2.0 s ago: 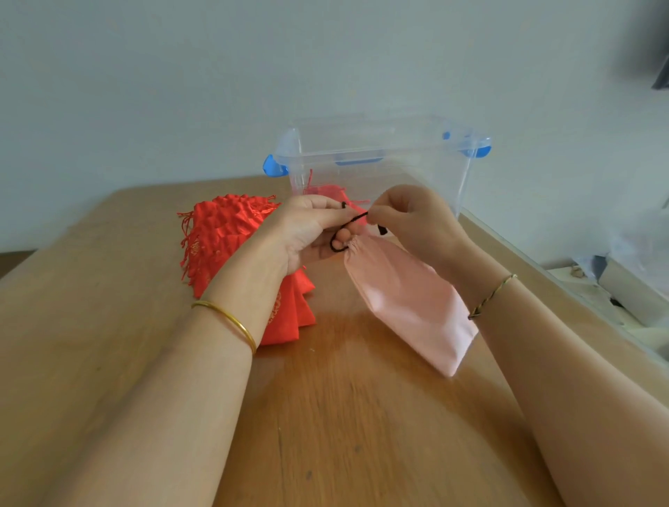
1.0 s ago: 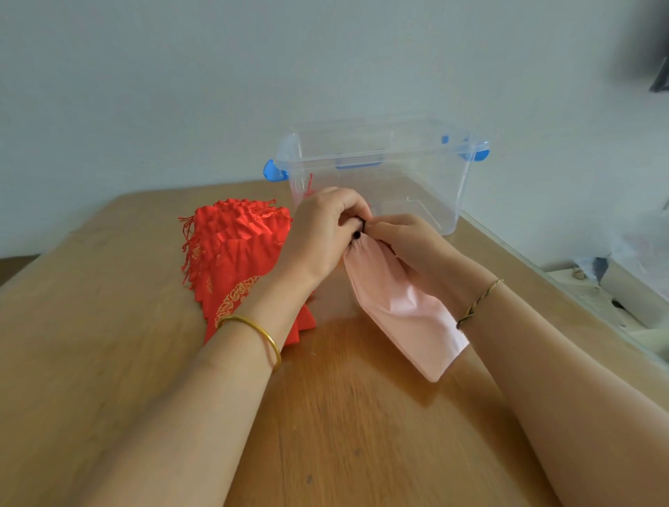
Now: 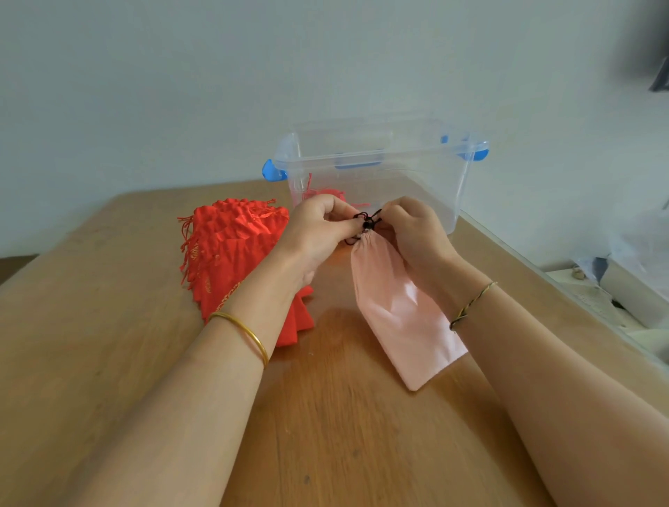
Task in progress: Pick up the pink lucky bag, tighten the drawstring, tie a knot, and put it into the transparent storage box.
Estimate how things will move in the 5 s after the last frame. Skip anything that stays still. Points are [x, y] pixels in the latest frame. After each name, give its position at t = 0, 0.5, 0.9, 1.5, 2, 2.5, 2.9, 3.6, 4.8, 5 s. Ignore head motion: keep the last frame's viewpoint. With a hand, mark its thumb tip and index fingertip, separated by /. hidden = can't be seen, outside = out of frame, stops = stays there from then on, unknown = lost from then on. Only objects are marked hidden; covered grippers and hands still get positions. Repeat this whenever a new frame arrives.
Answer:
pink drawstring bag: [402, 310] [391, 316] [385, 299] [361, 293] [406, 332] [413, 349] [408, 333] [403, 320] [376, 312] [362, 309]
left hand: [363, 223]/[360, 219] [350, 215]/[347, 210] [337, 207]/[336, 206] [323, 192]/[326, 193] [363, 231]/[363, 238] [380, 241]/[376, 254] [366, 233]/[366, 239] [358, 218]/[357, 222] [358, 229]/[348, 196] [351, 219]/[346, 196]
right hand: [383, 215]/[378, 219] [383, 220]/[376, 219] [392, 218]/[380, 225] [391, 232]/[386, 240] [401, 212]/[396, 217] [375, 212]/[368, 216] [370, 249]/[367, 249] [356, 240]/[359, 226] [364, 227]/[363, 237] [363, 226]/[359, 236]

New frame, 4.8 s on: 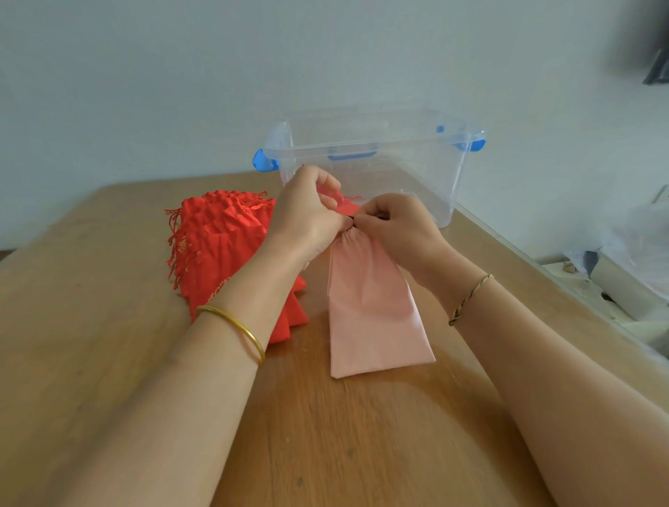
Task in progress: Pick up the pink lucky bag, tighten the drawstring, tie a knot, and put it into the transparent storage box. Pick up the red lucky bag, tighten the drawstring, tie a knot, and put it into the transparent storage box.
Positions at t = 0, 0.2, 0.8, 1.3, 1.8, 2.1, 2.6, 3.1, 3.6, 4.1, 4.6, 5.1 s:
pink drawstring bag: [371, 306] [357, 304] [364, 301] [359, 297] [347, 287] [361, 262] [334, 105] [323, 181] [314, 174] [307, 172] stops
red drawstring bag with gold emblem: [223, 282] [223, 282] [223, 282] [223, 282] [223, 282] [223, 282] [223, 282] [223, 282] [223, 282] [186, 295] [330, 298] [331, 276]
left hand: [352, 221]/[342, 186] [345, 210]/[340, 186] [348, 213]/[354, 212] [352, 211]/[353, 224] [326, 200]/[327, 207] [305, 178]/[307, 193] [258, 116]/[265, 117] [225, 145]/[231, 138] [228, 223]/[239, 214] [238, 228]/[236, 233] [305, 224]/[307, 220] [292, 208]/[295, 217]
right hand: [358, 219]/[358, 229] [358, 218]/[354, 228] [359, 216]/[358, 219] [358, 210]/[359, 219] [386, 200]/[384, 203] [351, 237]/[359, 227] [340, 102]/[338, 103] [313, 143]/[328, 148] [260, 105]/[288, 137] [267, 98]/[278, 116] [339, 230]/[331, 221] [375, 236]/[369, 240]

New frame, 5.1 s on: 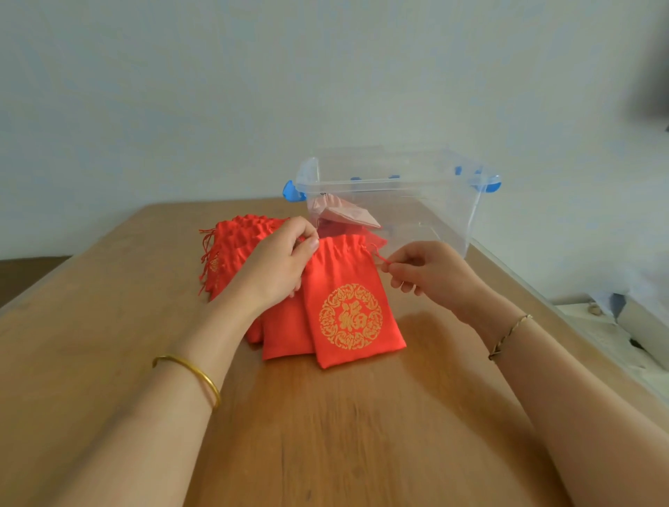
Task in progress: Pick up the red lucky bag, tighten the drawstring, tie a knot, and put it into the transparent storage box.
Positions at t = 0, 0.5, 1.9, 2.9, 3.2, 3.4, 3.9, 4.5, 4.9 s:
red drawstring bag with gold emblem: [350, 303] [361, 315] [382, 329] [392, 320] [400, 329] [384, 334] [386, 331] [388, 308] [393, 307]
left hand: [316, 237]/[319, 246] [303, 266]/[316, 256] [404, 242]/[400, 252] [390, 243]/[400, 231] [379, 237]/[394, 219] [383, 236]/[400, 212] [389, 234]/[400, 215] [349, 219]/[358, 244] [337, 228]/[345, 242]
right hand: [391, 267]/[386, 270] [406, 246]/[397, 256] [408, 195]/[392, 208] [387, 259]/[378, 252] [385, 255]/[378, 256] [386, 247]/[373, 245] [384, 244]/[375, 247] [419, 245]/[416, 251] [436, 264]/[426, 265]

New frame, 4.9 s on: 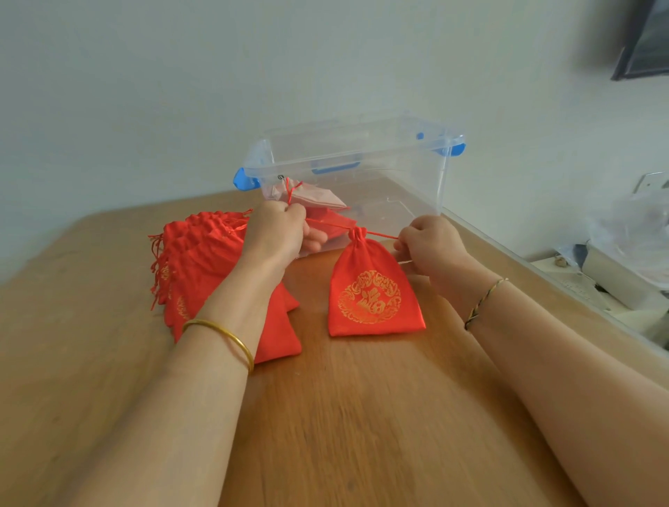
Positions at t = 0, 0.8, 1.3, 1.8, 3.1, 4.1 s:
red drawstring bag with gold emblem: [370, 291] [401, 316] [393, 319] [393, 309] [368, 301] [321, 146]
left hand: [298, 213]/[308, 228] [364, 238]/[362, 250] [357, 231]/[359, 239] [344, 230]/[347, 235] [348, 229]/[347, 235] [242, 153]/[251, 158]
right hand: [409, 239]/[399, 240] [379, 222]/[381, 211] [364, 240]/[361, 228] [344, 250]/[346, 239] [366, 234]/[368, 240] [333, 139]/[336, 133]

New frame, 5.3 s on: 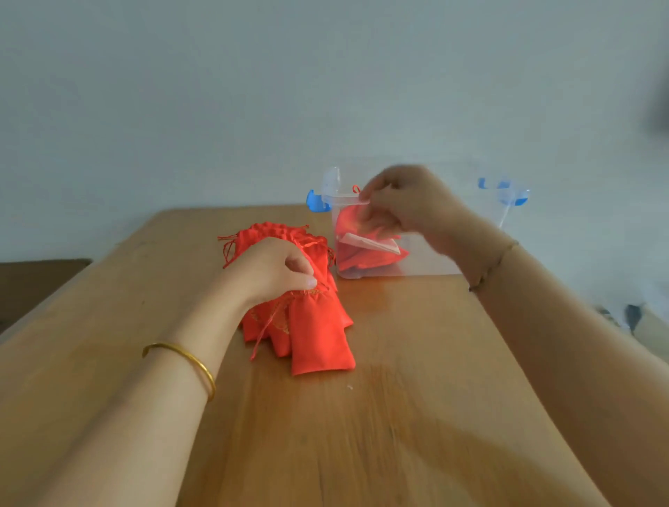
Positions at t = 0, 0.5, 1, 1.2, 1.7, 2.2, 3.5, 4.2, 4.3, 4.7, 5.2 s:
small plain red drawstring bag: [319, 332] [320, 336] [390, 293] [399, 288] [405, 283] [397, 284] [409, 302] [415, 312] [407, 316] [420, 317] [397, 272]
left hand: [315, 284]/[312, 282] [322, 300]/[317, 297] [392, 263]/[392, 256] [392, 276]/[391, 248] [338, 254]/[341, 260] [301, 228]/[306, 246] [413, 227]/[416, 231] [405, 246]/[415, 236] [403, 242]/[420, 231] [406, 235]/[424, 229] [356, 216]/[373, 229]
right hand: [380, 211]/[365, 211] [326, 313]/[338, 287] [408, 273]/[400, 269] [420, 271]/[417, 272] [444, 263]/[438, 269] [460, 250]/[464, 258] [418, 230]/[408, 244] [412, 246]/[396, 249] [407, 246]/[393, 250] [406, 246]/[395, 258] [450, 262]/[443, 268]

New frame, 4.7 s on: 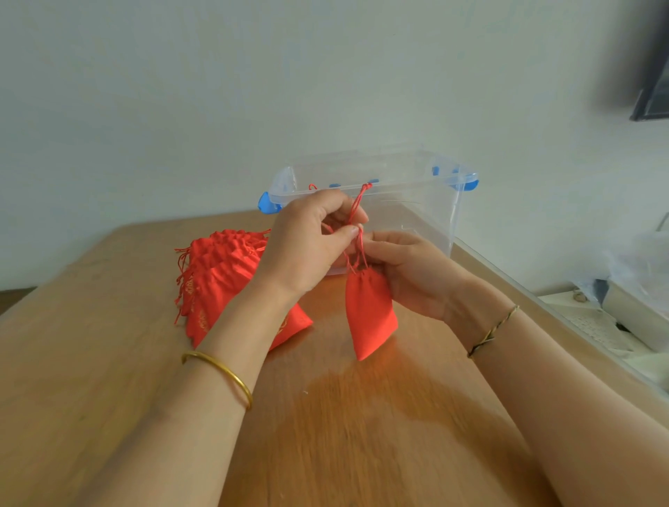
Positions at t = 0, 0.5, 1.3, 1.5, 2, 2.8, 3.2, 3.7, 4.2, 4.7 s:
small plain red drawstring bag: [369, 310] [348, 267] [354, 303] [355, 306] [340, 297] [359, 289] [360, 288] [341, 249] [306, 226] [306, 226]
red drawstring bag with gold emblem: [290, 322] [290, 322] [290, 322] [290, 322] [290, 322] [290, 322] [290, 322] [290, 322] [242, 306] [245, 310]
left hand: [352, 228]/[366, 220] [301, 213]/[316, 225] [349, 237]/[355, 248] [350, 236]/[356, 246] [341, 233]/[342, 237] [363, 247]/[358, 244] [328, 240]/[328, 246] [292, 214]/[296, 221] [243, 268]/[235, 248] [271, 247]/[270, 238]
right hand: [352, 239]/[341, 252] [404, 252]/[396, 259] [382, 237]/[381, 229] [358, 253]/[356, 244] [344, 260]/[346, 249] [358, 247]/[354, 249] [371, 251]/[372, 261] [335, 232]/[344, 232] [327, 170]/[323, 170] [289, 254]/[278, 232]

